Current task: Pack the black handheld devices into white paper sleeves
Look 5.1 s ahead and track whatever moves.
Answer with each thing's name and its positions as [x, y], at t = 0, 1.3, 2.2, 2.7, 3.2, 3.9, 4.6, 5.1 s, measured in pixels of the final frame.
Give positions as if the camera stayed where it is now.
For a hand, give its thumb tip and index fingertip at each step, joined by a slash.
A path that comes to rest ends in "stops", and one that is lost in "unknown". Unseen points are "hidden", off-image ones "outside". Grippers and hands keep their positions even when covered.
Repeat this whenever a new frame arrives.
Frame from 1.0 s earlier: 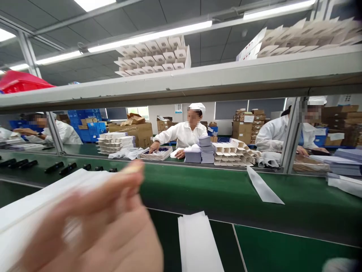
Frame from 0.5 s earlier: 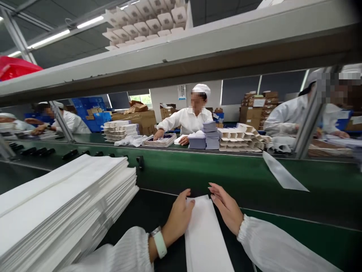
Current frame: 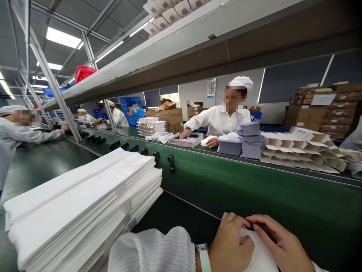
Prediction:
black handheld device: [171, 162] [171, 162] [171, 162] [242, 177] [303, 201] hidden hidden hidden
white paper sleeve: [259, 258] [259, 258] [259, 258] [251, 261] [277, 265] [296, 252] [339, 235] [361, 226]
left hand: [247, 238]/[253, 230] [256, 244]/[252, 240] [261, 254]/[255, 248] [257, 242]/[254, 242] [262, 218]/[256, 224] [256, 173]/[250, 179] [288, 262]/[299, 269] [279, 260]/[284, 270]
right hand: [254, 227]/[246, 217] [261, 229]/[260, 239] [222, 182]/[221, 181] [239, 177]/[242, 166] [262, 186]/[258, 182] [272, 257]/[236, 209] unknown

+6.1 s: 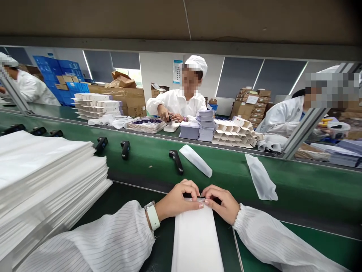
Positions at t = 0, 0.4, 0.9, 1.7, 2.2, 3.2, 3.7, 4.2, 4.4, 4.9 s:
black handheld device: [177, 161] [177, 161] [198, 156] hidden hidden hidden hidden hidden hidden hidden
black handheld device: [125, 149] [125, 149] [125, 149] [125, 149] [125, 149] [125, 149] [181, 156] [197, 169] [204, 173] [214, 174]
white paper sleeve: [197, 236] [197, 236] [200, 230] [208, 220] [214, 169] [256, 176] stops
white paper sleeve: hidden hidden hidden hidden [196, 234] [196, 234] [196, 234] [194, 226] [196, 221] [202, 229]
left hand: [203, 205]/[194, 205] [202, 207]/[193, 207] [201, 199]/[199, 202] [202, 168]/[198, 176] [195, 199]/[194, 188] [200, 205]/[192, 208] [199, 204]/[195, 203] [194, 192]/[192, 196] [199, 196]/[197, 198] [205, 198]/[203, 203]
right hand: [205, 200]/[208, 204] [199, 174]/[200, 180] [196, 158]/[197, 149] [224, 186]/[202, 184] [217, 155]/[218, 152] [205, 203]/[210, 206] [179, 160]/[181, 151] [199, 161]/[199, 154] [200, 158]/[200, 157] [207, 154]/[208, 154]

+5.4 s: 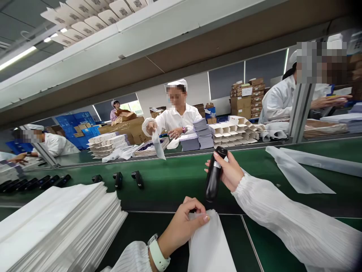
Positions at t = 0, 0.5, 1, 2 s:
black handheld device: [215, 174] [208, 187] hidden hidden
white paper sleeve: [210, 243] [209, 239] [190, 214] [231, 175]
left hand: [210, 217]/[206, 219] [206, 207]/[200, 214] [182, 177]/[183, 187] [198, 208]/[199, 214]
right hand: [213, 154]/[217, 154] [205, 169]/[205, 171] [204, 200]/[189, 190] [203, 213]/[197, 213]

